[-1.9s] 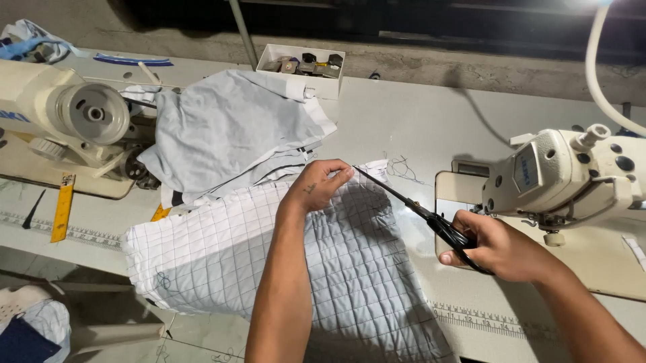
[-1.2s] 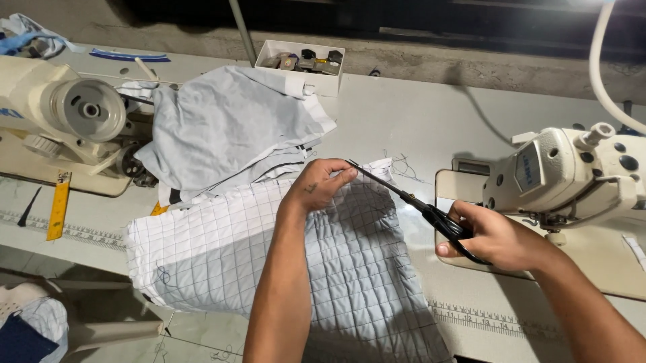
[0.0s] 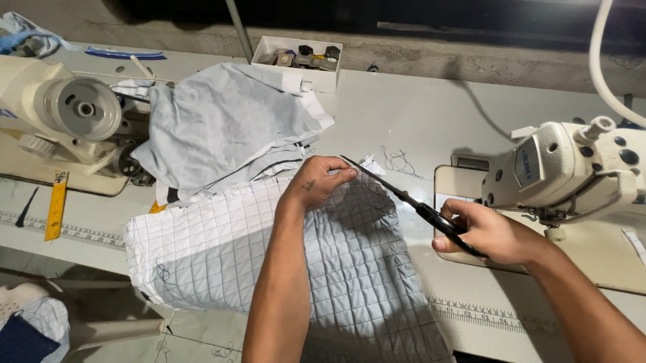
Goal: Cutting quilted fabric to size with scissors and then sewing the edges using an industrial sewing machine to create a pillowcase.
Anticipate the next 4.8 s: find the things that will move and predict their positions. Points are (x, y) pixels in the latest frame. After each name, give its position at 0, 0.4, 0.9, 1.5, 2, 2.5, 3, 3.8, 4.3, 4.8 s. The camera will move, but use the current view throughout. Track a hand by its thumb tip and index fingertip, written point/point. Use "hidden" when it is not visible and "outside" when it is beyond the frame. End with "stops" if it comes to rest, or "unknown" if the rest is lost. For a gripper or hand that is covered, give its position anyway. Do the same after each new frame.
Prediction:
black tailor's scissors: (416, 206) (418, 205) (440, 250) (428, 306) (427, 312) (431, 307) (450, 284) (502, 317) (475, 298) (472, 296)
grey and white quilted fabric panel: (308, 264) (308, 265) (309, 265) (305, 267) (308, 265) (308, 265) (343, 280) (367, 304) (358, 304) (362, 304)
left hand: (356, 171)/(359, 177) (356, 171)/(360, 176) (349, 168)/(349, 171) (366, 167)/(367, 166) (402, 197)/(425, 182) outside (453, 343)/(439, 293) (394, 315)/(379, 256) (396, 321)/(374, 259) (396, 321)/(382, 260)
right hand: (432, 244)/(452, 235) (426, 243)/(456, 233) (445, 286)/(460, 290) outside/(456, 340) outside/(450, 344) outside/(452, 338) (467, 349)/(482, 323) outside/(547, 337) outside/(509, 319) outside/(510, 334)

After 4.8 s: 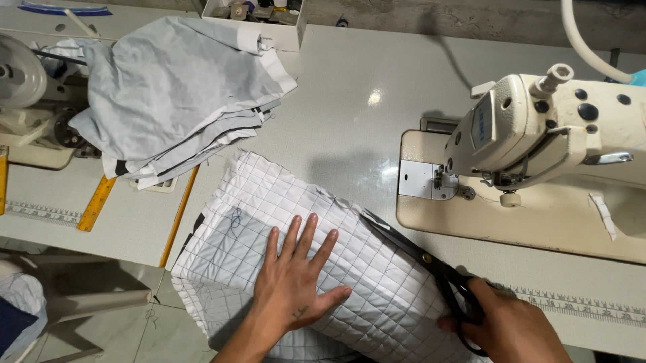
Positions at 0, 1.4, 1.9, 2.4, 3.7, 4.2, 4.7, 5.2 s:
black tailor's scissors: (431, 262) (410, 246) (399, 234) (385, 226) (337, 201) (329, 197) (320, 190) (305, 182)
left hand: (350, 288)/(334, 228) (351, 289)/(333, 228) (352, 289)/(333, 228) (353, 291)/(333, 228) (310, 222)/(275, 188) stops
right hand: (443, 327)/(465, 297) (425, 312)/(441, 251) (409, 294)/(434, 255) (398, 282)/(419, 253) (347, 258)/(375, 230) (347, 249)/(366, 221) (344, 240)/(353, 214) (332, 227)/(341, 206)

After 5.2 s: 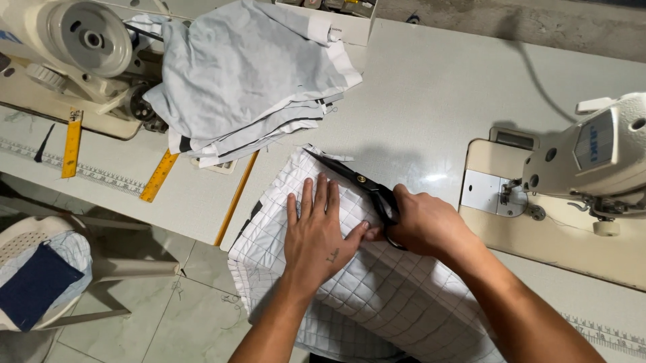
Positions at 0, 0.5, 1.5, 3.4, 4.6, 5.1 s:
black tailor's scissors: (364, 182) (357, 176) (398, 169) hidden hidden hidden
grey and white quilted fabric panel: (353, 272) (351, 273) (373, 280) (293, 197) (293, 191) (293, 190)
left hand: (368, 224)/(333, 183) (371, 223)/(334, 183) (257, 285)/(224, 259) (415, 217)/(401, 188) (457, 320)/(430, 252) (459, 321)/(432, 251)
right hand: (389, 231)/(398, 210) (389, 218)/(390, 203) (425, 227)/(420, 209) unknown

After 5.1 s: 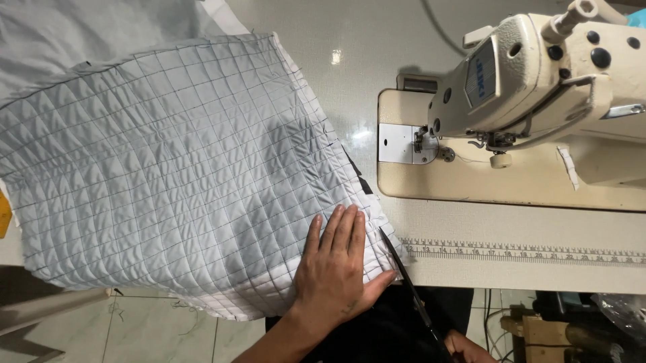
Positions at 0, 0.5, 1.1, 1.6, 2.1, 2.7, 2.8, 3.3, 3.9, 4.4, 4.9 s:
black tailor's scissors: hidden (413, 297) (408, 288) (401, 285) (399, 276) (393, 270) (391, 266) (389, 263) (379, 243) (377, 233) (373, 223)
grey and white quilted fabric panel: (197, 179) (195, 178) (193, 173) (188, 168) (187, 166) (185, 167) (183, 168) (184, 168) (181, 171) stops
left hand: (397, 273)/(362, 212) (399, 285)/(369, 239) (387, 296)/(381, 251) (380, 289)/(375, 270) (377, 287)/(375, 281) (376, 291)/(371, 288) (375, 291)/(371, 289) (373, 292)/(370, 291) (372, 295)/(368, 295) stops

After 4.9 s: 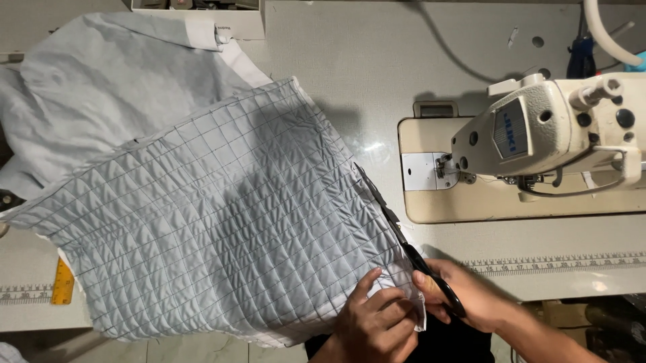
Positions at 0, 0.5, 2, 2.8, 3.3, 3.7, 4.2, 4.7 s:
black tailor's scissors: (404, 242) (399, 233) (379, 196) (369, 184) (365, 176) (363, 171) (363, 172) (356, 163)
right hand: (412, 275)/(418, 287) (404, 261)/(415, 276) (381, 217)/(399, 233) (365, 201)/(388, 216) (365, 190)/(385, 208) (360, 181)/(382, 202) (359, 188)/(383, 198) (353, 180)/(378, 191)

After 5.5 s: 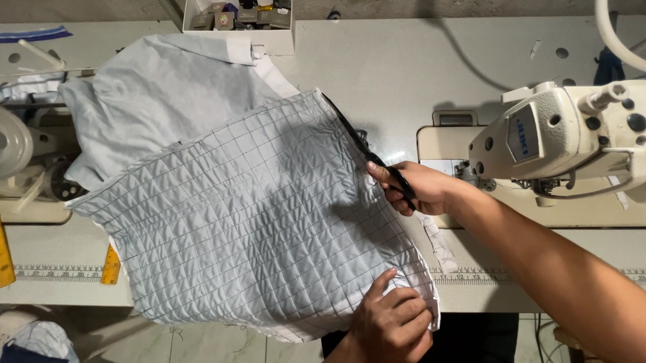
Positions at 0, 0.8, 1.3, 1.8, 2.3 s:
black tailor's scissors: (369, 156) (367, 154) (369, 154) (414, 188) (501, 283)
grey and white quilted fabric panel: (260, 219) (261, 218) (266, 222) (267, 226) (277, 232)
long thin fabric offcut strip: (429, 230) (429, 230) (429, 230) (470, 282) (461, 245)
left hand: (428, 321)/(424, 319) (428, 320)/(424, 320) (430, 322)/(426, 320) (442, 325)/(432, 313) (459, 295)/(453, 276)
right hand: (367, 167)/(394, 184) (361, 168)/(390, 180) (358, 166)/(386, 177) (420, 207)/(431, 224) (518, 317)/(507, 325)

